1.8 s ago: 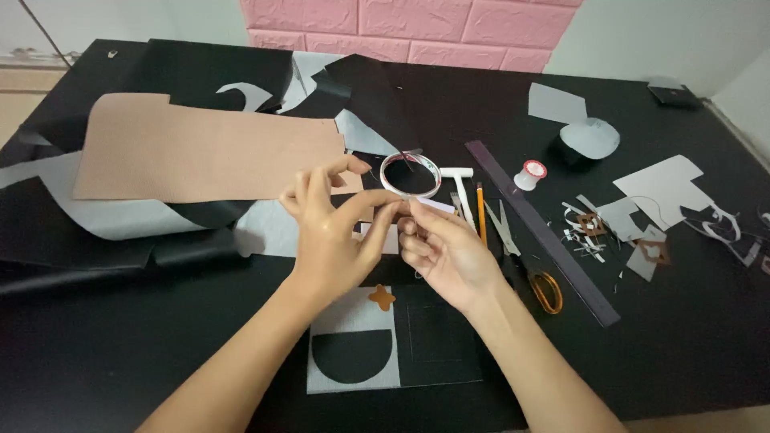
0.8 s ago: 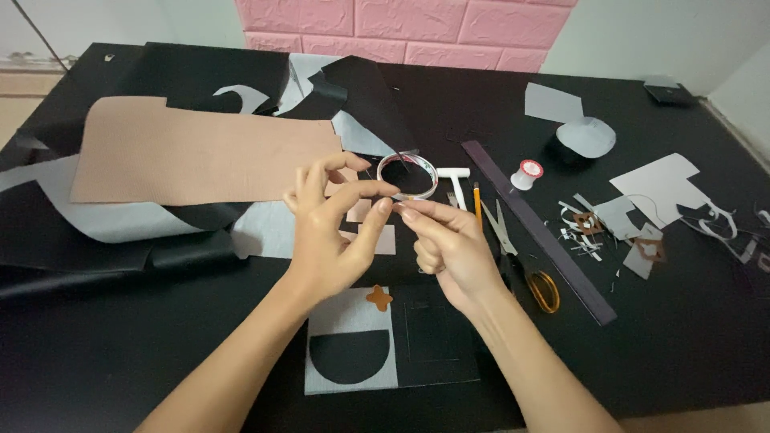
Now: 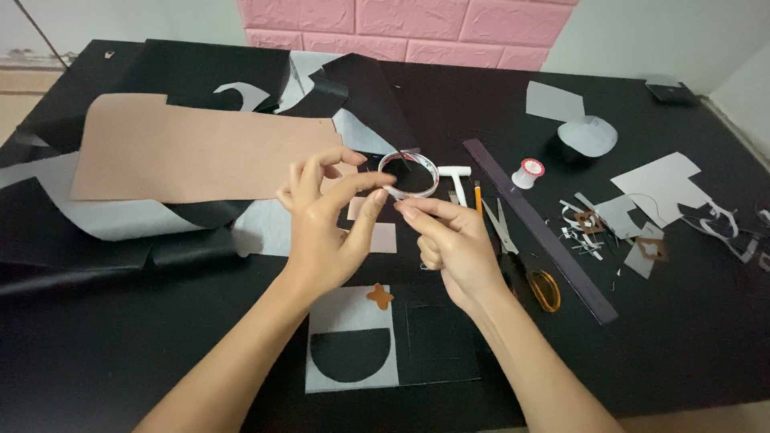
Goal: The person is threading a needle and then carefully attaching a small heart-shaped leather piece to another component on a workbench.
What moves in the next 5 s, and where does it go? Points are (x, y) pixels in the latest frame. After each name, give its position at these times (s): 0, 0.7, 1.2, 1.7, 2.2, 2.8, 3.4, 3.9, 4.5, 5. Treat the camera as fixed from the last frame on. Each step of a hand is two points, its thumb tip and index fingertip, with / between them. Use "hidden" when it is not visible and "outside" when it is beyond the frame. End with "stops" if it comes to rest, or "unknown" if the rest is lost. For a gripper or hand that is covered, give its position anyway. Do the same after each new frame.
sewing needle with white thread: (396, 202) (400, 202) (394, 205) (389, 213) (399, 228) (410, 228) (416, 233) (412, 227) (400, 216) (397, 216)
left hand: (384, 189)/(392, 183) (387, 202)/(391, 202) (380, 209)/(386, 205) (376, 200)/(381, 197) (385, 206)/(393, 206) (417, 228)/(424, 221) (414, 235)/(418, 234) (404, 226)/(408, 222) (389, 211)/(397, 208) (386, 208)/(391, 207)
right hand: (403, 212)/(395, 200) (408, 209)/(398, 194) (400, 215)/(388, 194) (390, 223)/(374, 204) (400, 219)/(388, 209) (406, 206)/(399, 196) (408, 205)/(397, 198) (406, 205)/(399, 198) (404, 214)/(399, 201) (404, 214)/(396, 204)

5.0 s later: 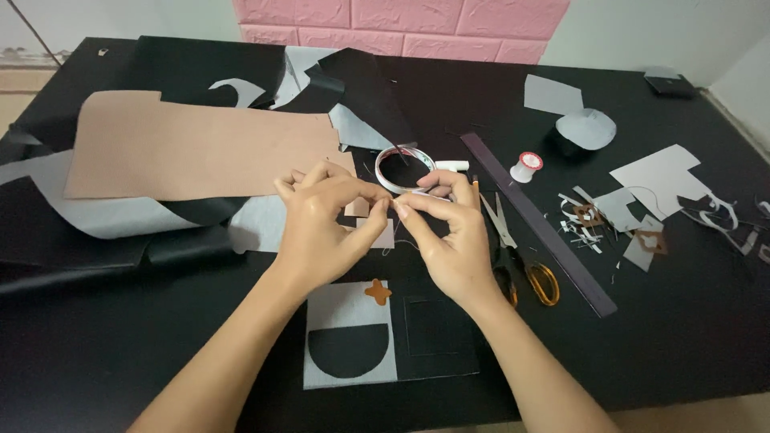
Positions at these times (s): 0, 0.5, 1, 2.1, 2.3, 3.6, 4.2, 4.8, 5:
sewing needle with white thread: (393, 212) (396, 212) (393, 215) (396, 211) (403, 208) (393, 207) (413, 243) (418, 245) (421, 245)
left hand: (382, 204)/(388, 203) (385, 206)/(398, 200) (380, 206)/(391, 206) (347, 154)/(361, 164) (399, 190)/(408, 193) (396, 189)/(399, 192) (399, 202)/(406, 207) (408, 223)/(414, 220) (408, 225)/(415, 221)
right hand: (400, 210)/(393, 200) (401, 210)/(396, 201) (396, 212)/(392, 209) (406, 208)/(398, 208) (410, 206)/(405, 204) (404, 208)/(400, 215) (500, 262)/(516, 230) (538, 294)/(543, 260) (543, 285)/(550, 237)

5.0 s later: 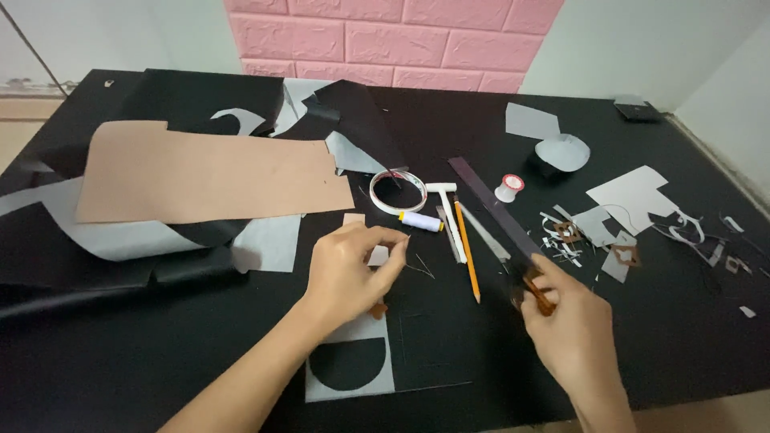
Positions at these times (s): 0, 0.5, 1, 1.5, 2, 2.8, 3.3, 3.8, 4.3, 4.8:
sewing needle with white thread: (414, 262) (459, 230) (501, 244) (424, 274) (515, 249) (417, 234) (421, 231) (474, 191) (425, 204) (383, 219)
orange-handled scissors: (515, 269) (499, 289) (531, 295) (552, 298) (528, 297) (526, 287) stops
small brown four-lobed leather piece: (379, 310) (379, 310) (379, 310) (379, 310) (379, 310) (379, 310) (379, 310) (379, 310) (372, 310) (360, 293)
grey and black leather panel with half-round pocket: (390, 344) (390, 344) (390, 344) (390, 344) (390, 344) (390, 344) (390, 344) (390, 344) (387, 350) (374, 331)
left hand: (402, 244)/(407, 240) (451, 233)/(458, 233) (492, 245)/(498, 255) (520, 248)/(524, 252) (510, 246)/(516, 247) (407, 184)/(423, 181) (390, 225)/(398, 232) (347, 192)/(348, 202) (369, 325)/(374, 294) (354, 296)/(359, 287)
right hand: (529, 298)/(533, 253) (474, 320)/(475, 282) (509, 331)/(516, 289) (537, 333)/(546, 291) (533, 311)/(538, 304) (420, 254)/(414, 249) (483, 173)/(478, 169) (492, 169)/(490, 170) (434, 192)/(428, 194) (388, 229)/(382, 227)

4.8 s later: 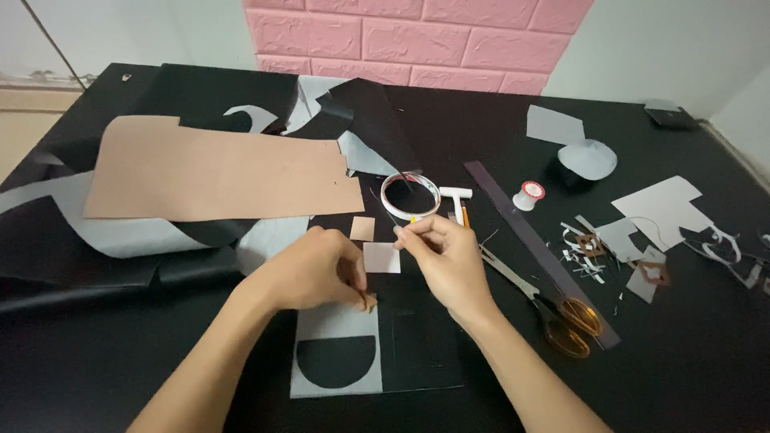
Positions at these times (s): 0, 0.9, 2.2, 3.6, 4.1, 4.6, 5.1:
small brown four-lobed leather piece: (367, 302) (389, 231) (391, 226) stops
left hand: (360, 303)/(367, 295) (395, 239)/(391, 221) (398, 226)/(394, 210) (377, 218)/(383, 212) (377, 218)/(381, 211) (375, 225)/(390, 225) (375, 224)/(392, 226)
right hand: (399, 235)/(393, 233) (395, 228)/(393, 220) (399, 230)/(402, 216) (405, 235)/(397, 228) (405, 235)/(395, 230) (401, 235)/(388, 232) (404, 235)/(389, 233)

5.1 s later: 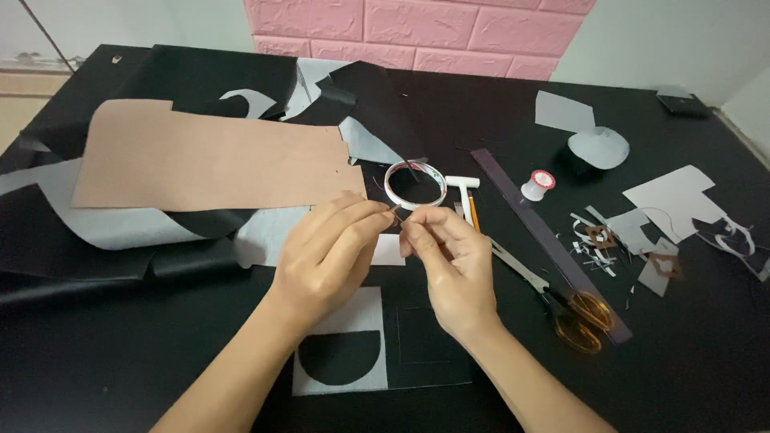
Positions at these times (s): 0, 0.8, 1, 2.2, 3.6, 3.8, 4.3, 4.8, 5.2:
sewing needle with white thread: (399, 219) (409, 227) (407, 221) (409, 229) (417, 221) (413, 209) (477, 219) (406, 234) (400, 231)
small brown four-lobed leather piece: (395, 213) (399, 216) (399, 214) (394, 214) (393, 225) (376, 209) (345, 185) (388, 214) (388, 211)
left hand: (380, 215)/(398, 217) (364, 209)/(372, 188) (392, 215)/(405, 202) (400, 220)/(400, 206) (396, 229)/(396, 222) (375, 213)/(378, 203) (348, 185)/(341, 178) (392, 217)/(390, 209) (392, 218)/(391, 205)
right hand: (410, 227)/(394, 224) (412, 222)/(399, 217) (409, 220)/(396, 217) (410, 226)/(395, 214) (436, 204)/(430, 214) (489, 179)/(486, 195) (511, 169)/(503, 171) (413, 223)/(407, 219) (407, 234)/(399, 225)

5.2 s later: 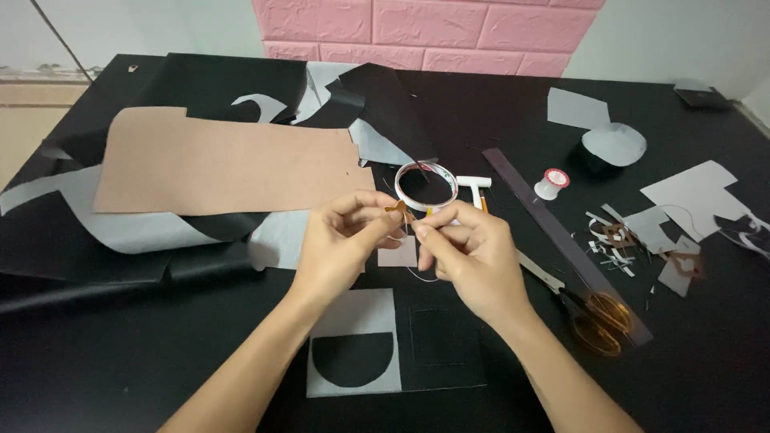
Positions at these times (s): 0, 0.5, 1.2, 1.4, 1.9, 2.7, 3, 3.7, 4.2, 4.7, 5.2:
small brown four-lobed leather piece: (399, 212) (403, 215) (400, 209) (403, 211) (407, 215) (410, 215) (410, 216) (354, 178) (407, 215) stops
left hand: (403, 219)/(403, 206) (410, 220)/(406, 208) (404, 215)/(403, 207) (408, 217)/(406, 207) (414, 224)/(413, 208) (413, 223)/(414, 207) (413, 223)/(411, 205) (360, 181)/(355, 172) (413, 219)/(406, 205) stops
right hand: (419, 235)/(410, 226) (418, 236)/(409, 229) (418, 234)/(407, 228) (426, 222)/(417, 212) (423, 225)/(409, 217) (424, 223)/(412, 215) (424, 223)/(413, 214) (436, 231)/(425, 234) (422, 234)/(412, 245) (422, 233)/(408, 244) (419, 231)/(406, 236)

